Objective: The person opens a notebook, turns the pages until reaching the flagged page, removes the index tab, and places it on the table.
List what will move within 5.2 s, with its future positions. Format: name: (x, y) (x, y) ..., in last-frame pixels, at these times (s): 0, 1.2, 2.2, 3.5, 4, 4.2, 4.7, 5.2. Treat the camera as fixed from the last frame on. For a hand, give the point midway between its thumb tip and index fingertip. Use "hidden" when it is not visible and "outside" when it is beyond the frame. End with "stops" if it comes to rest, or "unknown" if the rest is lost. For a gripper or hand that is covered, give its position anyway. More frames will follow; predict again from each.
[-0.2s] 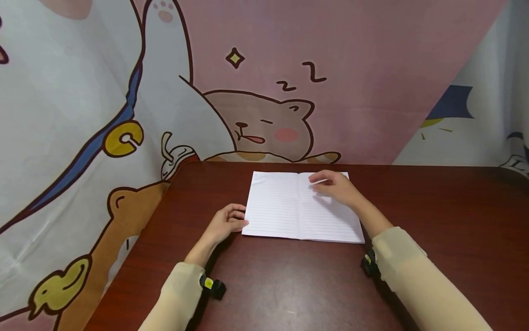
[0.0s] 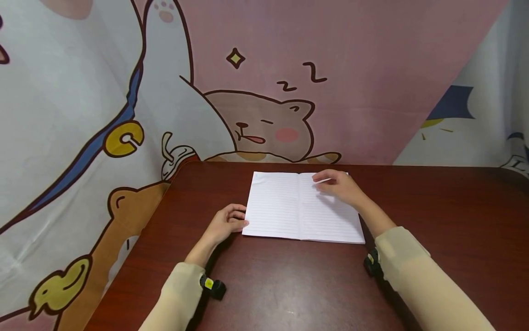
right hand: (321, 183) (342, 171) (354, 176) (351, 178) (353, 177) (353, 175) (353, 173) (347, 175)

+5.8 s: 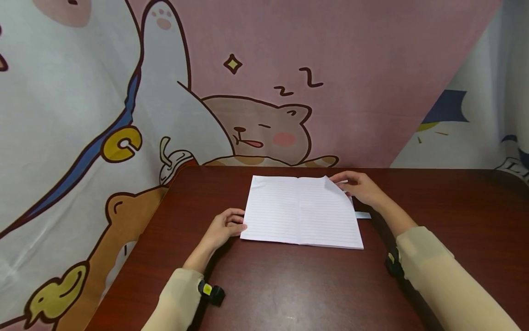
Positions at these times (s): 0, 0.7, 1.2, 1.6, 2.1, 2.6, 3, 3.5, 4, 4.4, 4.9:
right hand: (341, 183) (337, 187) (333, 192) (329, 190) (323, 192) (317, 196) (310, 196) (304, 196) (296, 200) (293, 201) (300, 196)

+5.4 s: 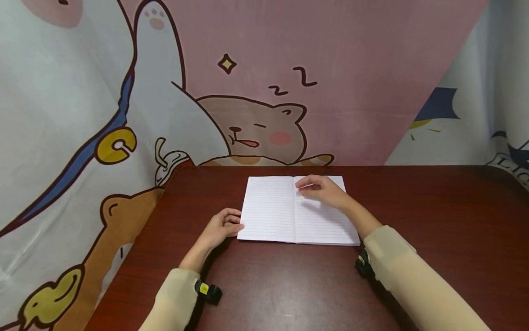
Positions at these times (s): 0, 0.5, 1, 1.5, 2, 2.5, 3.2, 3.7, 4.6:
right hand: (305, 190) (314, 182) (326, 174) (334, 175) (340, 180) (343, 184) (341, 185) (345, 179) (345, 180)

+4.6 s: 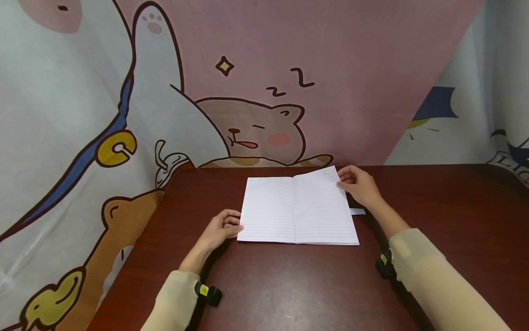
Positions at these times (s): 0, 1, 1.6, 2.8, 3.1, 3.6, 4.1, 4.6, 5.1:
right hand: (344, 180) (323, 188) (315, 191) (296, 203) (296, 205) (301, 195) (315, 185) (329, 178) (337, 176)

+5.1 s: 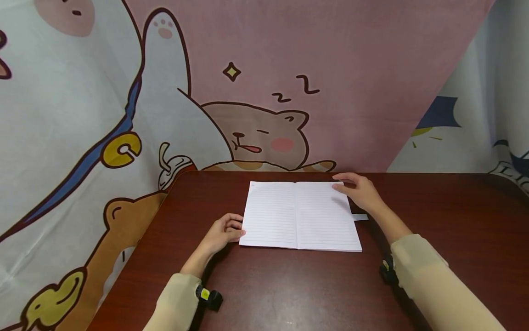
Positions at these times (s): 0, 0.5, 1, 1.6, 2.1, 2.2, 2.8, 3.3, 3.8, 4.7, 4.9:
right hand: (340, 182) (343, 184) (346, 189) (347, 191) (346, 191) (346, 191) (343, 186) (347, 182) (345, 184) (331, 194) (329, 197)

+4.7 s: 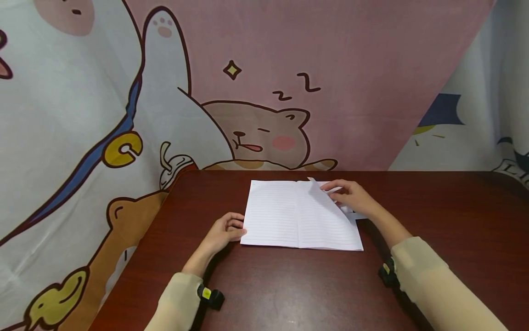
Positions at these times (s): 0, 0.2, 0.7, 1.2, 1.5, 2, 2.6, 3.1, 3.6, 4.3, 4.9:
right hand: (332, 192) (331, 195) (326, 198) (323, 199) (321, 199) (319, 198) (315, 200) (312, 201) (304, 203) (300, 208) (300, 207)

